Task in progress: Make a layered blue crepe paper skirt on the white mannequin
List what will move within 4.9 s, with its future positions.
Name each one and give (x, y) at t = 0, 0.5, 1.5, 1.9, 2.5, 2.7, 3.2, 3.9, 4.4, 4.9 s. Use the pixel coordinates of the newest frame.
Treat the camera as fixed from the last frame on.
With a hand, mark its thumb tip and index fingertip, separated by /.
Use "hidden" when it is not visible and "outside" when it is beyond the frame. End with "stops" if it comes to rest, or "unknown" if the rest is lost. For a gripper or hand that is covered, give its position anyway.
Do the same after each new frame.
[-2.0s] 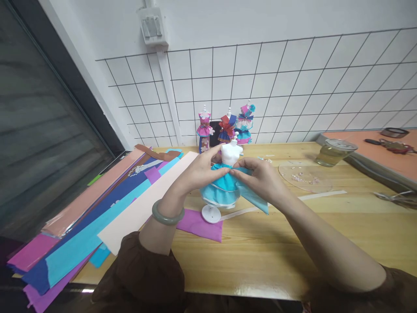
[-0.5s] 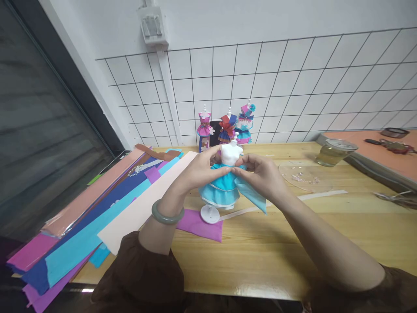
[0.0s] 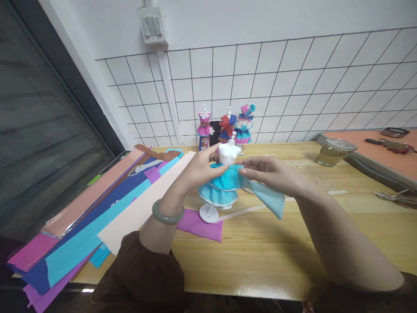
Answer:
white mannequin with blue skirt: (223, 174) (226, 176) (226, 176) (225, 176) (224, 175) (224, 176) (230, 173) (233, 175) stops
left hand: (230, 167)/(234, 150) (232, 172)/(235, 147) (230, 173)/(231, 144) (230, 172)/(230, 144) (234, 175)/(232, 144) (237, 171)/(233, 143) (235, 165)/(223, 135) (237, 173)/(229, 139) (238, 174)/(239, 161) (238, 176)/(243, 162)
right hand: (241, 172)/(233, 169) (249, 179)/(241, 173) (237, 172)/(238, 174) (234, 173)/(239, 175) (232, 171)/(238, 176) (232, 170)/(236, 176) (237, 170)/(238, 170) (238, 175)/(241, 171) (240, 177)/(241, 179) (238, 175)/(242, 175)

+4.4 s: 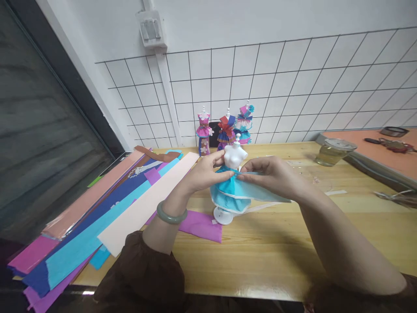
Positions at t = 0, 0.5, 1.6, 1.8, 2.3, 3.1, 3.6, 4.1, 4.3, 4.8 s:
white mannequin with blue skirt: (231, 177) (232, 177) (230, 177) (228, 176) (222, 174) (225, 174) (229, 177) (227, 176) stops
blue crepe paper strip: (250, 188) (246, 188) (243, 184) (240, 179) (228, 168) (232, 181) (235, 186) stops
left hand: (236, 175)/(238, 161) (237, 177)/(242, 163) (242, 172)/(238, 157) (237, 168)/(232, 148) (224, 157)/(222, 147) (230, 167)/(218, 133) (234, 175)/(235, 142) (231, 172)/(226, 139) (231, 172)/(232, 144) (227, 173)/(230, 145)
right hand: (238, 177)/(240, 180) (237, 176)/(241, 176) (238, 171)/(239, 171) (241, 162)/(239, 160) (238, 175)/(232, 174) (240, 167)/(236, 160) (234, 177)/(238, 177) (236, 173)/(237, 175) (236, 172)/(237, 173) (235, 175)/(238, 177)

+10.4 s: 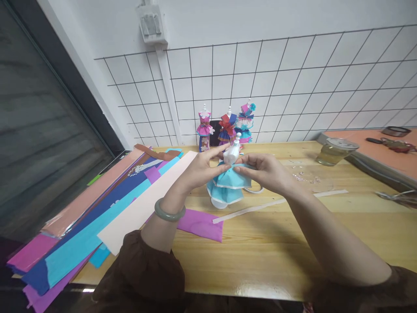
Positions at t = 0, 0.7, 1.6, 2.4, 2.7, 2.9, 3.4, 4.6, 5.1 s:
blue crepe paper strip: (231, 178) (225, 169) (231, 176) (230, 175) (230, 174) (229, 175) (228, 177) (230, 174) (230, 174)
left hand: (230, 167)/(232, 144) (224, 155)/(221, 141) (228, 164)/(228, 144) (229, 166)/(233, 141) (231, 164)/(233, 142) (230, 165)/(232, 142) (230, 167)/(234, 142) (233, 164)/(236, 141) (228, 164)/(232, 142)

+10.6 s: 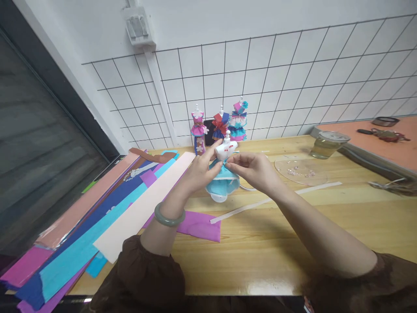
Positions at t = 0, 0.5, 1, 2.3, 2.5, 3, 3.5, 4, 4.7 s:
white mannequin with blue skirt: (223, 168) (223, 167) (217, 166) (212, 167) (212, 164) (220, 168) stops
blue crepe paper strip: (224, 173) (224, 172) (221, 169) (216, 167) (216, 164) (221, 174) stops
left hand: (223, 164)/(225, 139) (224, 164)/(226, 140) (218, 158)/(215, 138) (210, 154)/(209, 150) (212, 152)/(210, 142) (221, 160)/(221, 141) (222, 160)/(224, 146) (222, 161)/(222, 144) (222, 161)/(222, 140)
right hand: (227, 165)/(227, 167) (225, 162)/(232, 163) (227, 162)/(228, 159) (223, 176)/(216, 176) (226, 178)/(217, 178) (224, 163)/(228, 170) (223, 165)/(230, 173) (222, 166)/(229, 173) (223, 163)/(221, 158)

